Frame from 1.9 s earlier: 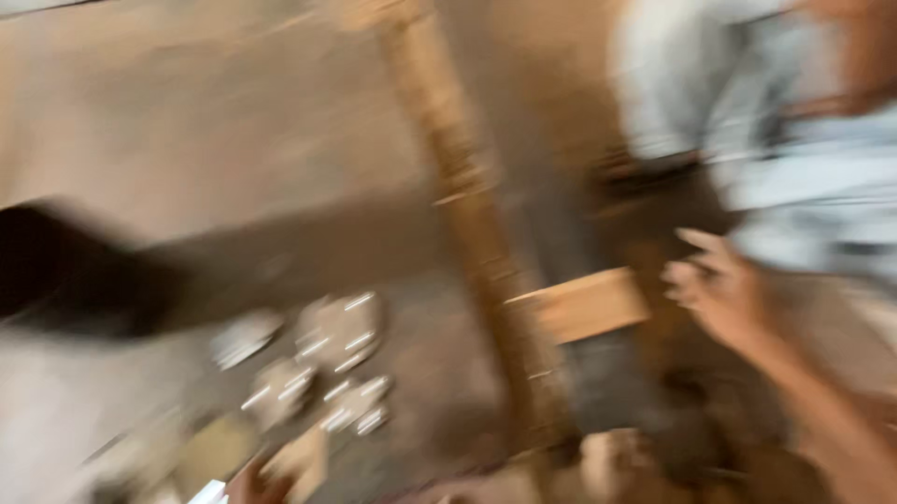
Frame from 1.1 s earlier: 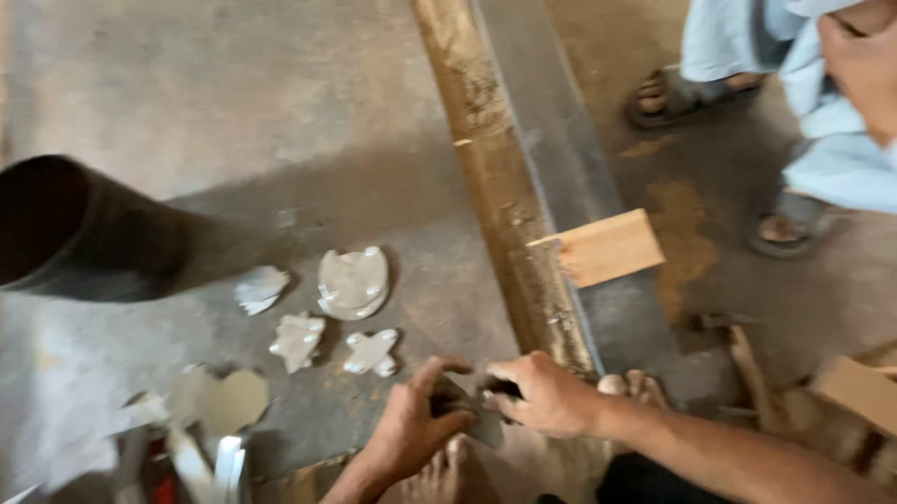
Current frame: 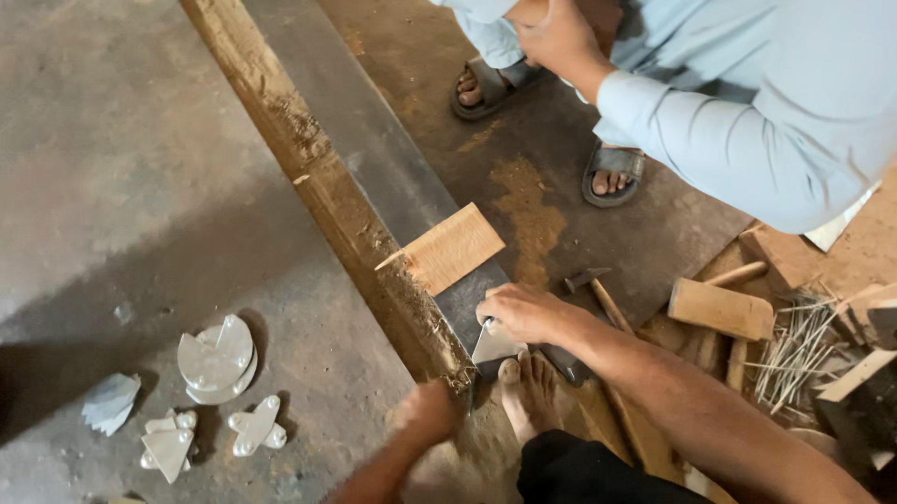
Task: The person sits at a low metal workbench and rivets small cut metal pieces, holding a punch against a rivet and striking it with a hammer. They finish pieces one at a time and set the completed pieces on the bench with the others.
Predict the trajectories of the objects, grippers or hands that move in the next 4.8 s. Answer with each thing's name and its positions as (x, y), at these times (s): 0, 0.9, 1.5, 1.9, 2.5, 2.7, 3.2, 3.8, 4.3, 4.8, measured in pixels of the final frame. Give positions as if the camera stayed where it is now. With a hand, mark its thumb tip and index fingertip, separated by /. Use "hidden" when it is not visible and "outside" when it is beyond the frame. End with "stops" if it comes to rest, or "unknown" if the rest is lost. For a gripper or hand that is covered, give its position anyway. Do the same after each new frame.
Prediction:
long-handled steel hammer: (617, 417) (630, 408) (628, 381) (599, 340) (584, 341) (609, 338) (679, 351) stops
short steel punch: hidden (461, 313) (484, 314) (486, 313) (492, 322) (457, 328) hidden hidden hidden (453, 452)
triangular metal plate: (495, 343) (499, 341) (499, 341) (499, 341) (499, 341) (499, 341) (502, 343) (500, 314) (469, 340) (460, 338)
left hand: (466, 408)/(443, 398) (473, 329)/(475, 319) (490, 321)/(487, 308) (494, 319)/(489, 308) (490, 321)/(490, 312) (470, 342)/(461, 340) (483, 359)/(473, 361) (502, 353)/(473, 313) (501, 363)/(477, 312) (481, 365)/(467, 310)
right hand: (490, 332)/(487, 324) (601, 380)/(620, 382) (615, 388)/(633, 404) (591, 354)/(612, 354) (581, 357)/(589, 348) (598, 349)/(609, 343) (513, 325)/(496, 303) (504, 305)/(506, 295) (484, 332)/(492, 321) (459, 355)/(450, 319)

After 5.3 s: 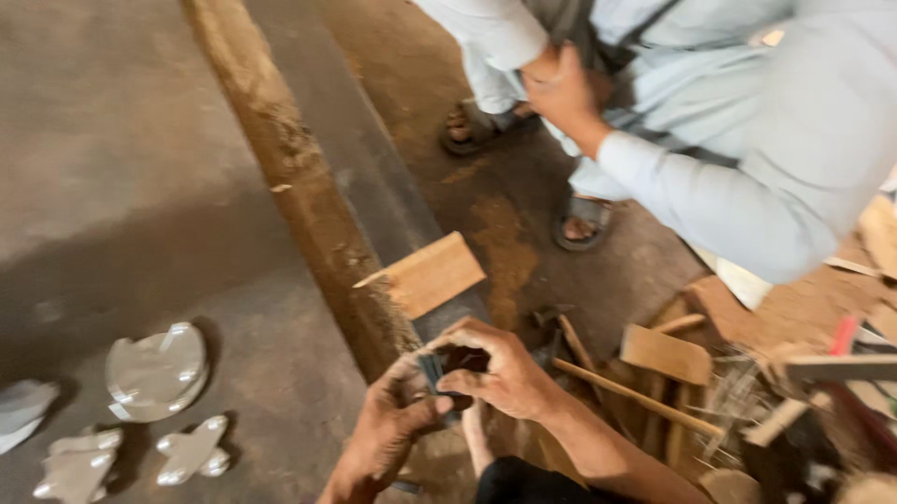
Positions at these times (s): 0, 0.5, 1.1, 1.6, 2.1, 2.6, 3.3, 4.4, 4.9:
flat wooden block: (432, 276) (432, 276) (432, 276) (432, 276) (432, 276) (432, 276) (432, 276) (432, 265) (440, 331)
triangular metal plate: (439, 374) (450, 373) (478, 372) (494, 368) (517, 292) (506, 400) outside (507, 265) (429, 309)
triangular metal plate: (429, 377) (441, 375) (463, 372) (475, 369) (301, 408) (278, 445) stops
left hand: (447, 401)/(443, 358) (457, 393)/(450, 354) (478, 391)/(465, 348) (493, 388)/(478, 346) (313, 427)/(309, 396) (473, 396)/(468, 360) outside/(513, 477) (420, 298)/(398, 253) (417, 306)/(406, 278)
right hand: (438, 386)/(432, 347) (454, 379)/(445, 345) (484, 370)/(470, 345) (488, 361)/(478, 343) (528, 289)/(520, 275) (515, 355)/(506, 347) outside/(606, 474) (521, 280)/(518, 280) (442, 300)/(439, 298)

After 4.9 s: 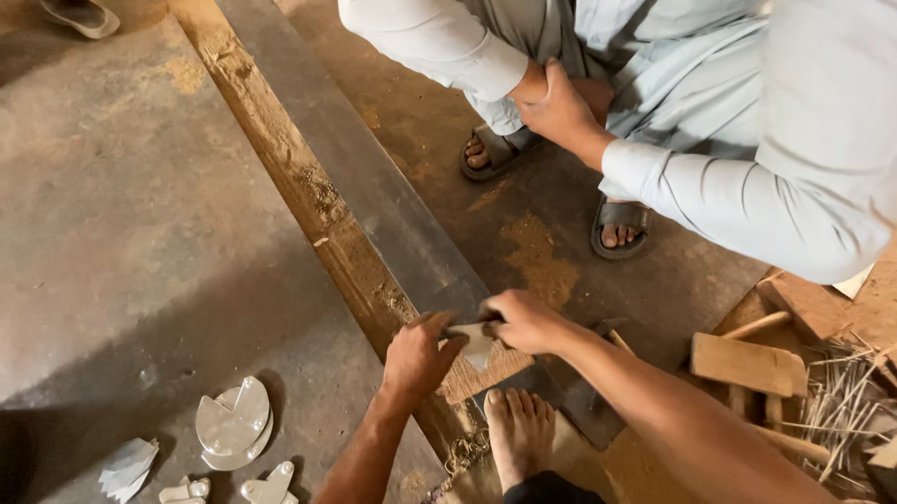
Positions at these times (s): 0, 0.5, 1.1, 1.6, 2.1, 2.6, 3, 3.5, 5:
long-handled steel hammer: (736, 424) (736, 424) (736, 424) (717, 421) (666, 403) (634, 374) (602, 369) (627, 382) (580, 408)
short steel punch: hidden hidden (463, 336) (467, 332) (480, 338) (481, 343) (480, 346) (481, 351) (479, 364)
flat wooden block: (485, 367) (499, 392) stops
triangular metal plate: (474, 343) (478, 361) (488, 373) (478, 380) stops
left hand: (464, 340)/(450, 312) (467, 363)/(450, 352) (462, 330)/(456, 309) (482, 335)/(485, 321) (490, 341)/(489, 326) (490, 344)/(493, 334) (491, 345)/(493, 336) (491, 351)/(493, 340) (495, 364)/(495, 346)
right hand: (490, 329)/(488, 327) (475, 343)/(478, 335) (487, 343)/(488, 334) (594, 356)/(606, 330) (656, 414)/(674, 410) (627, 400)/(636, 404) (602, 398)/(613, 393) (614, 411)/(614, 413) (589, 431)/(604, 432)

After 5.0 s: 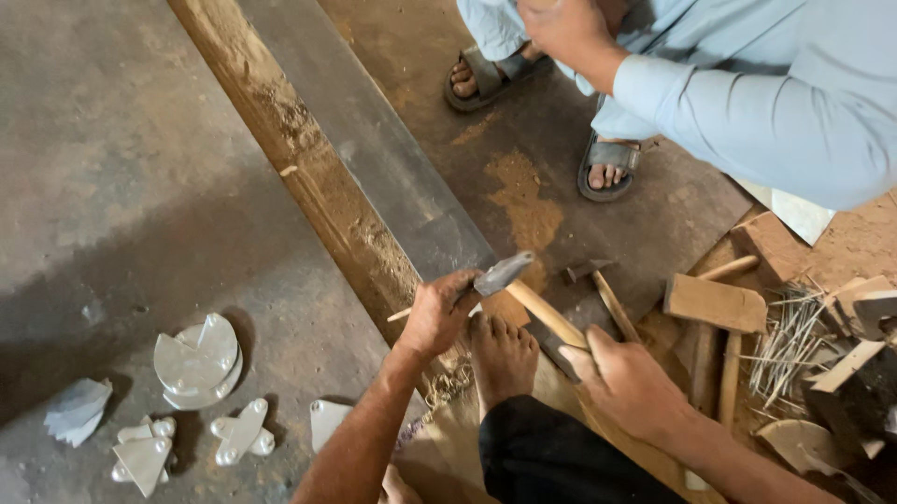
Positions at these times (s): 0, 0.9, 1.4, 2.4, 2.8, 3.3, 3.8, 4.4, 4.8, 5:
long-handled steel hammer: (568, 332) (566, 333) (587, 341) (653, 325) (601, 330) (618, 323) (635, 317) (618, 360) (637, 406) (637, 406)
short steel punch: (467, 290) (469, 293) (458, 289) (472, 298) (474, 301) (474, 301) (476, 303) (416, 276) (425, 280) (429, 282)
triangular metal plate: (473, 296) (473, 296) (473, 296) (473, 296) (473, 296) (473, 296) (473, 296) (473, 296) (487, 302) (475, 278)
left hand: (481, 292)/(481, 275) (484, 298)/(487, 288) (469, 292)/(476, 283) (479, 301)/(479, 290) (480, 305)/(480, 291) (479, 306)/(481, 294) (483, 310)/(484, 295) (441, 281)/(432, 275) (462, 292)/(450, 300) (462, 284)/(453, 271)
right hand: (575, 353)/(588, 354) (582, 357)/(585, 343) (589, 365)/(602, 363) (634, 364)/(631, 362) (606, 360)/(614, 368) (611, 356)/(610, 348) (626, 357)/(616, 347) (609, 376)/(625, 376) (503, 293)/(492, 286) (495, 288)/(485, 287)

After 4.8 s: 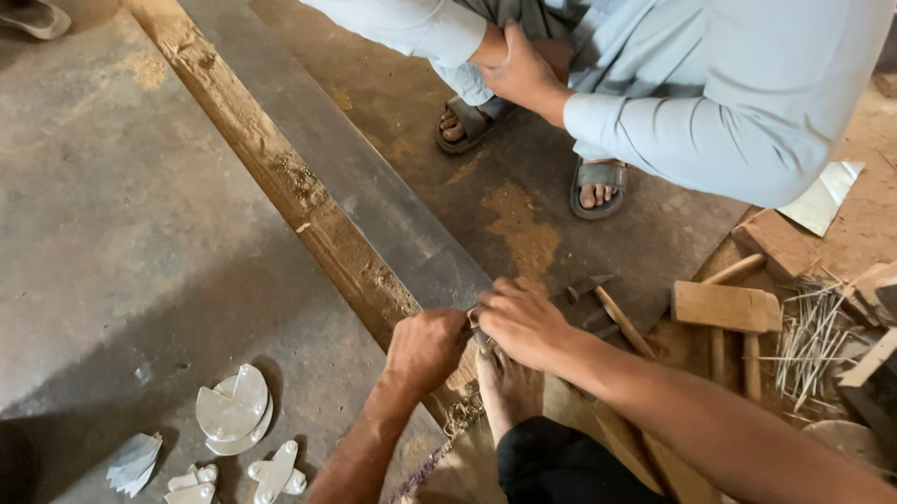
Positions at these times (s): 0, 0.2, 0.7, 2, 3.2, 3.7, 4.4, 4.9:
long-handled steel hammer: (638, 420) (638, 420) (638, 420) (631, 365) (564, 326) (555, 332) (585, 323) (548, 341)
short steel punch: (427, 314) (430, 316) (394, 298) (477, 299) (482, 306) (484, 310) stops
triangular metal plate: (476, 329) (463, 309) (470, 329) (482, 334) stops
left hand: (463, 322)/(453, 330) (460, 314)/(451, 303) (422, 286)/(426, 296) (485, 302)/(483, 288) (487, 308)/(488, 296) (486, 311)/(487, 301) stops
right hand: (501, 319)/(491, 313) (493, 315)/(485, 314) (486, 316)/(489, 314) (615, 373)/(631, 370) (556, 342)/(571, 338) (557, 347)/(573, 352) (577, 346)/(574, 337) (568, 354)/(576, 362)

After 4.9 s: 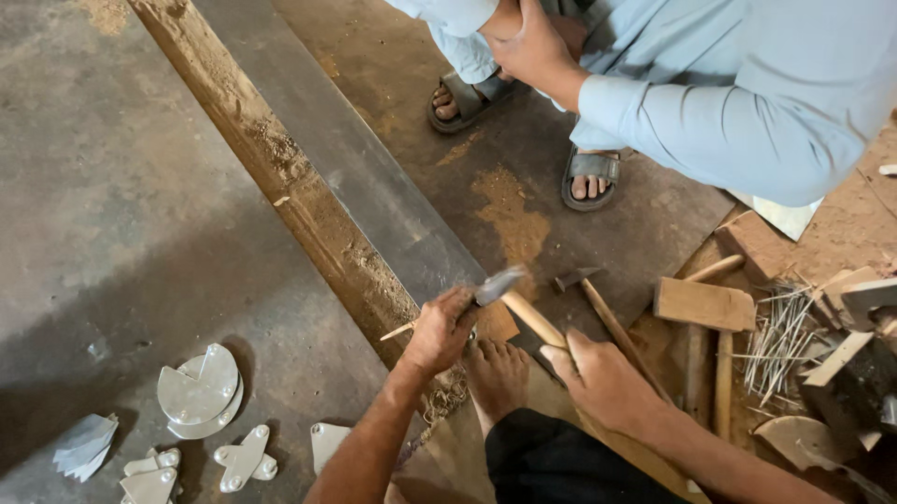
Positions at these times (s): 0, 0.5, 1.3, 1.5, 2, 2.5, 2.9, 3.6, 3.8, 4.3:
long-handled steel hammer: (552, 336) (556, 338) (559, 341) (629, 331) (607, 348) (563, 353) (557, 357) (545, 357) (540, 355) (555, 344)
short steel punch: (472, 304) (468, 304) (470, 312) (478, 309) (478, 312) (472, 317) (472, 319) (459, 288) (452, 293) (452, 300)
left hand: (479, 304)/(482, 292) (480, 308)/(482, 295) (482, 314)/(485, 297) (480, 315)/(483, 301) (482, 319)/(485, 305) (481, 321)/(485, 305) (484, 324)/(490, 308) (465, 293)/(474, 287) (467, 297)/(469, 285) (461, 305)/(464, 294)
right hand: (560, 347)/(566, 355) (562, 361)/(566, 367) (572, 365)/(568, 370) (607, 355)/(599, 366) (580, 362)/(581, 370) (569, 378)/(573, 378) (574, 381)/(583, 371) (546, 373)/(566, 368) (542, 371)/(558, 363) (554, 361)/(571, 369)

